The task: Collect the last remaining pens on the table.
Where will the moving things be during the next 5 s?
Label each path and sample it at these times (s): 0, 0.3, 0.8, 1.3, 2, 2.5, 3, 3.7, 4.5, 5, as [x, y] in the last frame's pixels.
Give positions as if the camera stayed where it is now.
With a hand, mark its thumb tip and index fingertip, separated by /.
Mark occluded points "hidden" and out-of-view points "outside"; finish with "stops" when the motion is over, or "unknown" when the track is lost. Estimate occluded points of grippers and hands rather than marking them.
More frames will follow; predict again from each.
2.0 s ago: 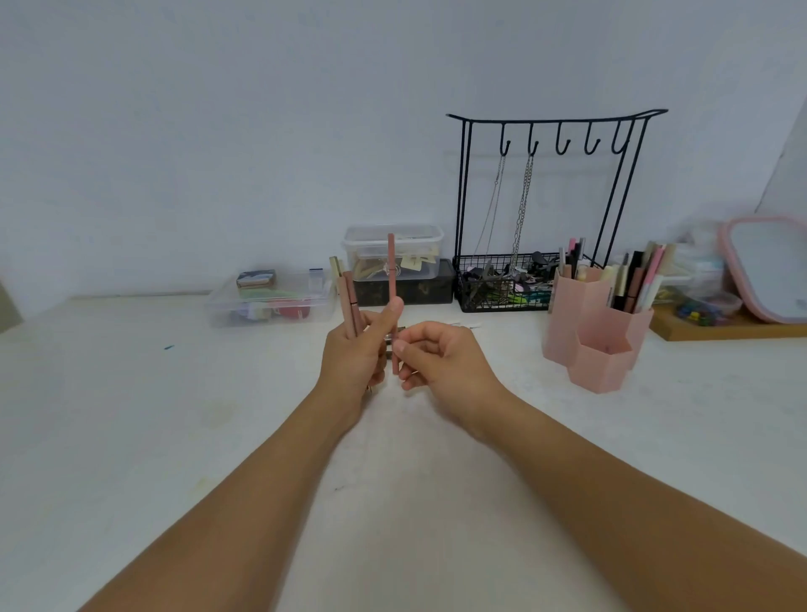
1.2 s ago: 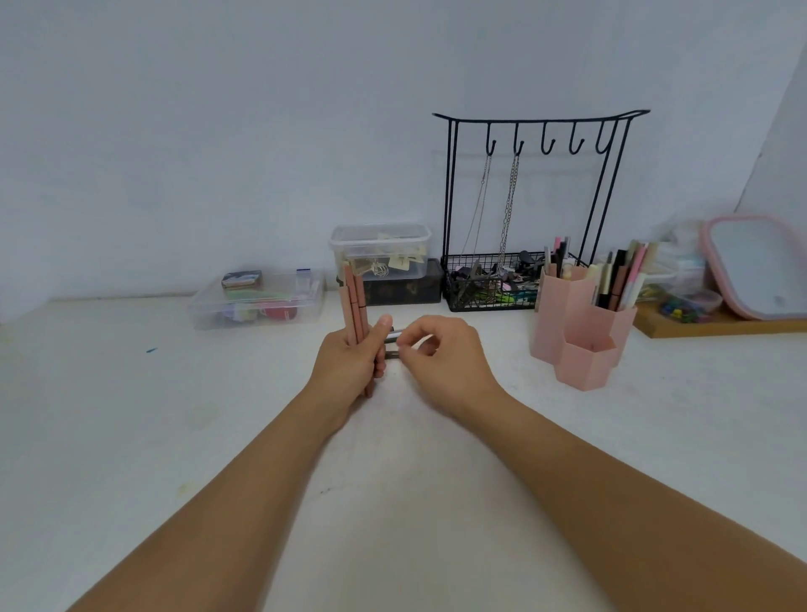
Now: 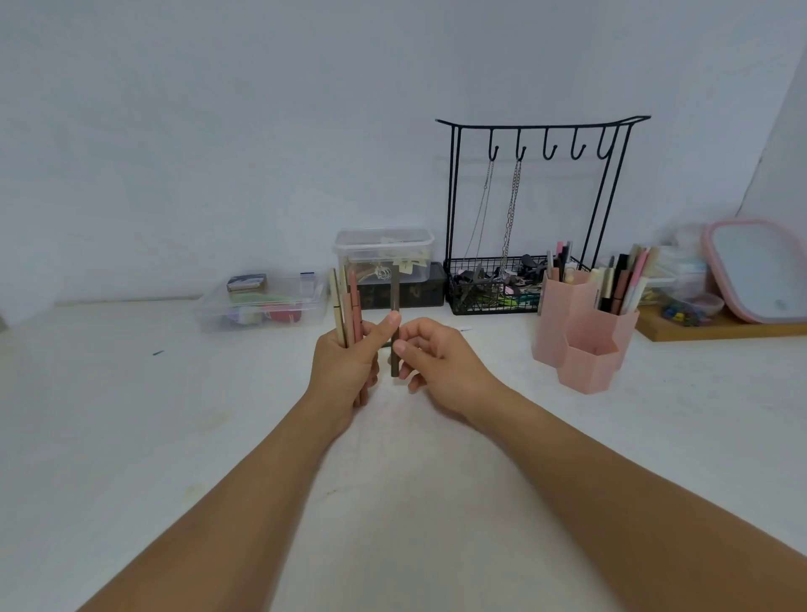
bunch of pens: [351, 331] [347, 330] [345, 329] [321, 328] [320, 329] [333, 331] [348, 333] [336, 332] stops
dark brown pen: [395, 321] [376, 322] [355, 328] [328, 327] [328, 328] hidden hidden hidden hidden hidden
dark green pen: hidden hidden hidden [390, 344] [396, 358] [366, 296] [361, 328] [345, 337] stops
slim white pen: [419, 336] [419, 336] [419, 336] [419, 336] [419, 336] [419, 336] [419, 336] [418, 338] [396, 325] [353, 347]
left hand: [402, 316]/[384, 344] [413, 326]/[390, 335] [379, 309]/[372, 344] [346, 305]/[341, 341] [349, 304]/[349, 337] [381, 306]/[367, 327] [390, 320]/[367, 348] [378, 306]/[359, 335] [379, 308]/[354, 338] [387, 321]/[364, 342]
right hand: [398, 346]/[395, 347] [384, 350]/[375, 339] [370, 379]/[377, 369] [413, 350]/[411, 328] [430, 353]/[421, 351] [382, 354]/[376, 349] [363, 395]/[360, 389] [449, 341]/[451, 323] [401, 334]/[399, 341] [366, 369]/[365, 364]

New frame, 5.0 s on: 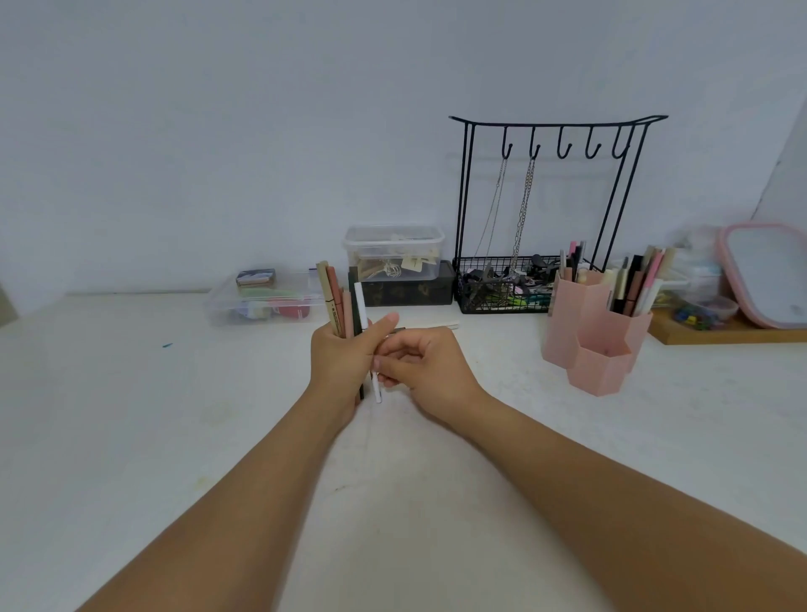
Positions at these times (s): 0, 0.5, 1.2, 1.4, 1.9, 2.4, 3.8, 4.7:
white pen with gray cap: [417, 328] [417, 328] [417, 328] [424, 338] [428, 350] [403, 316] [359, 319] hidden
slim gray pen: [401, 334] [401, 334] [409, 338] [413, 343] [409, 354] [405, 356] [423, 353] [381, 326]
left hand: [396, 318]/[374, 339] [376, 298]/[371, 334] [384, 305]/[361, 336] [381, 305]/[361, 333] [379, 302]/[359, 334] [402, 310]/[379, 331] [371, 314]/[374, 318] [407, 313]/[393, 328]
right hand: [375, 366]/[374, 360] [444, 347]/[442, 319] [442, 344]/[438, 324] [438, 341]/[435, 336] [442, 352]/[445, 352] [390, 332]/[390, 343] [444, 354]/[448, 357] [387, 339]/[378, 328]

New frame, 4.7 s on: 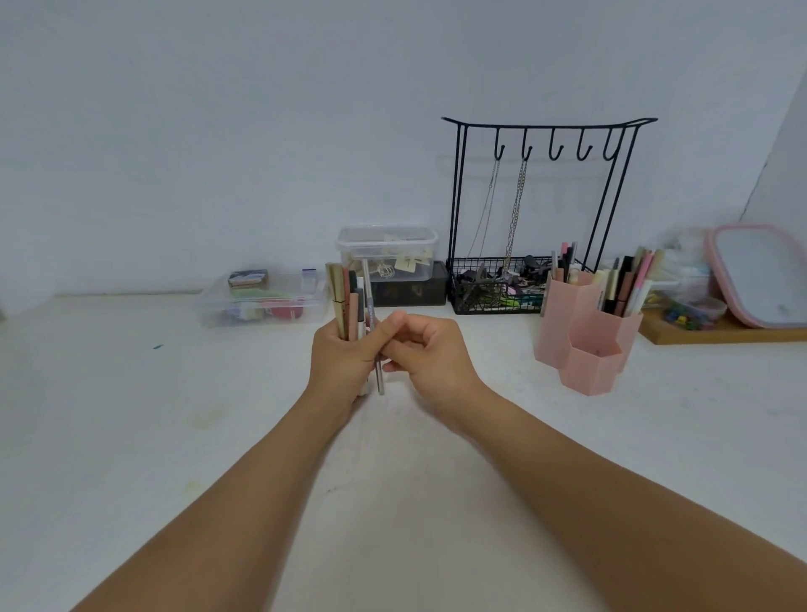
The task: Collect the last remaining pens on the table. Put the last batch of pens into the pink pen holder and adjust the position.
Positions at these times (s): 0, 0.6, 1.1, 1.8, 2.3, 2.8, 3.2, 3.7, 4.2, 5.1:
bunch of pens: [352, 331] [352, 328] [370, 332] [410, 349] [458, 359] [532, 332] [521, 377] [561, 300] [531, 322] [513, 345]
pink pen holder: [585, 333] [585, 333] [586, 323] [486, 331] [488, 332] [488, 332] [471, 343] [479, 364] stops
left hand: [399, 314]/[386, 329] [375, 311]/[382, 336] [402, 315]/[388, 346] [448, 351]/[432, 366] [477, 375]/[490, 347] [467, 417]/[464, 372] [457, 346]/[429, 306] [466, 355]/[450, 318] [468, 354]/[451, 318] [461, 353]/[444, 333]
right hand: [379, 340]/[370, 329] [375, 360]/[379, 356] [538, 318]/[556, 333] [479, 351]/[487, 372] [435, 329]/[429, 336] [506, 290]/[506, 327] [474, 352]/[472, 354] [548, 250]/[545, 286] [498, 283]/[497, 305] [470, 342]/[533, 281]

